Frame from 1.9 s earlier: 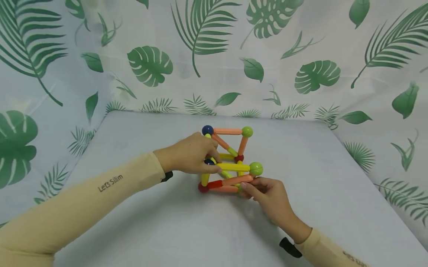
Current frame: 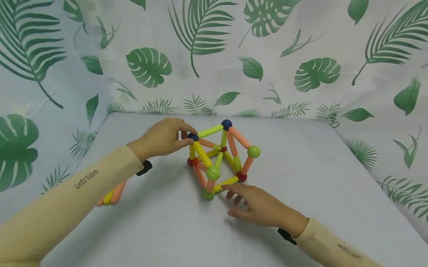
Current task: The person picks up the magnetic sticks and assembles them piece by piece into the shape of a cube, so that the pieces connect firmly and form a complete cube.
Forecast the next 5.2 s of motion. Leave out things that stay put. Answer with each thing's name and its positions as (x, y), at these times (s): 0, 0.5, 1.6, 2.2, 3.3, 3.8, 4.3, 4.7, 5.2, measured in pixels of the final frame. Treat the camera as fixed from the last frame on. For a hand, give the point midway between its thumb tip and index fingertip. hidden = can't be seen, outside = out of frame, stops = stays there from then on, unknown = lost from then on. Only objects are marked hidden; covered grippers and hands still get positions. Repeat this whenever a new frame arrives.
magnetic stick-and-ball cube frame: (220, 158) (218, 154) (218, 154) (217, 149) stops
long orange magnetic stick: (118, 192) (118, 192) (118, 192) (118, 192) (118, 192) (119, 189) (138, 212) (154, 231) (209, 160)
left hand: (202, 139) (202, 125) (214, 164) (209, 154) (210, 150) (210, 150) (207, 150) stops
right hand: (231, 201) (254, 205) (281, 217) (246, 169) (164, 217) (133, 207) (142, 205) (164, 228) (214, 165)

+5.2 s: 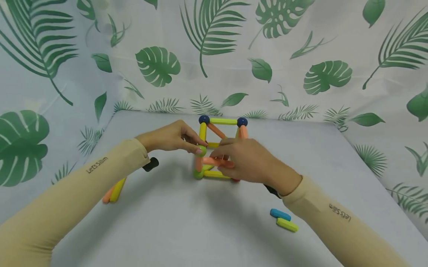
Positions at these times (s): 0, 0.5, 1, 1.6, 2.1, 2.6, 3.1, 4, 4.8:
long orange magnetic stick: (217, 162) (222, 153) (224, 152) stops
short lime-green magnetic stick: (287, 225) (287, 225) (287, 225) (287, 225) (287, 224) (276, 223) (230, 195) (228, 172) (229, 173)
right hand: (221, 167) (230, 156) (244, 153) (270, 175) (291, 222) (287, 220) (235, 195) (236, 173) (163, 222)

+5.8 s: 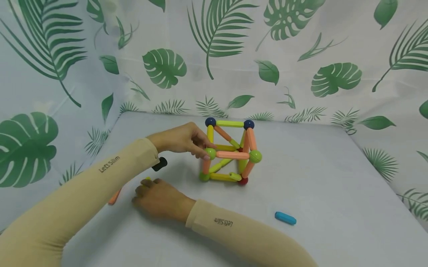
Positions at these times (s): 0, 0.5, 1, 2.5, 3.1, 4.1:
long yellow magnetic stick: (146, 181) (161, 219) (219, 175) (221, 165) (226, 165) (226, 165)
right hand: (149, 201) (176, 210) (224, 179) (233, 171) (240, 171) (239, 174)

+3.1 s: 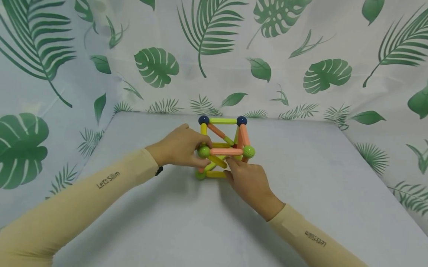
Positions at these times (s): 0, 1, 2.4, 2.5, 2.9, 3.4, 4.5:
long yellow magnetic stick: (218, 162) (219, 162) (219, 162) (219, 163) (222, 166) (229, 172) (216, 161)
right hand: (233, 168) (233, 171) (230, 168) (230, 169) (235, 173) (238, 175) (223, 165)

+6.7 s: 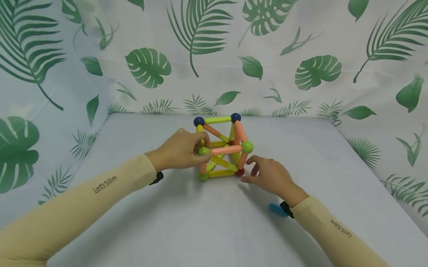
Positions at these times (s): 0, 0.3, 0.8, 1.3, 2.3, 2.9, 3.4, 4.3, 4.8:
short blue magnetic stick: (278, 210) (278, 210) (278, 210) (278, 210) (274, 196) (241, 129) stops
right hand: (250, 173) (247, 170) (249, 172) (251, 170) (277, 199) (244, 133) (245, 134) (197, 218) (165, 225)

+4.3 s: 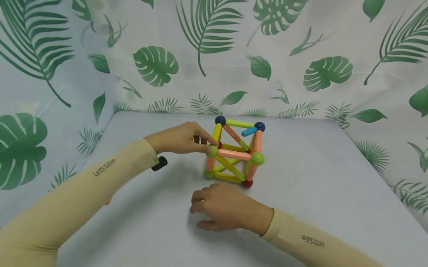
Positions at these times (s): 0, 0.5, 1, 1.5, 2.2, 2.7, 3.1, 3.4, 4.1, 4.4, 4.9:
long orange magnetic stick: (108, 201) (108, 201) (108, 201) (114, 195) (174, 217) (219, 241) (223, 159) (227, 140) (230, 140) (231, 140) (233, 139)
left hand: (223, 149) (220, 150) (220, 151) (220, 151) (220, 151) (220, 151) (220, 151) (221, 150) (232, 147) stops
right hand: (203, 219) (170, 225) (131, 217) (121, 221) (185, 215) (228, 236) (227, 167) (234, 143) (244, 139) (251, 136) (259, 122)

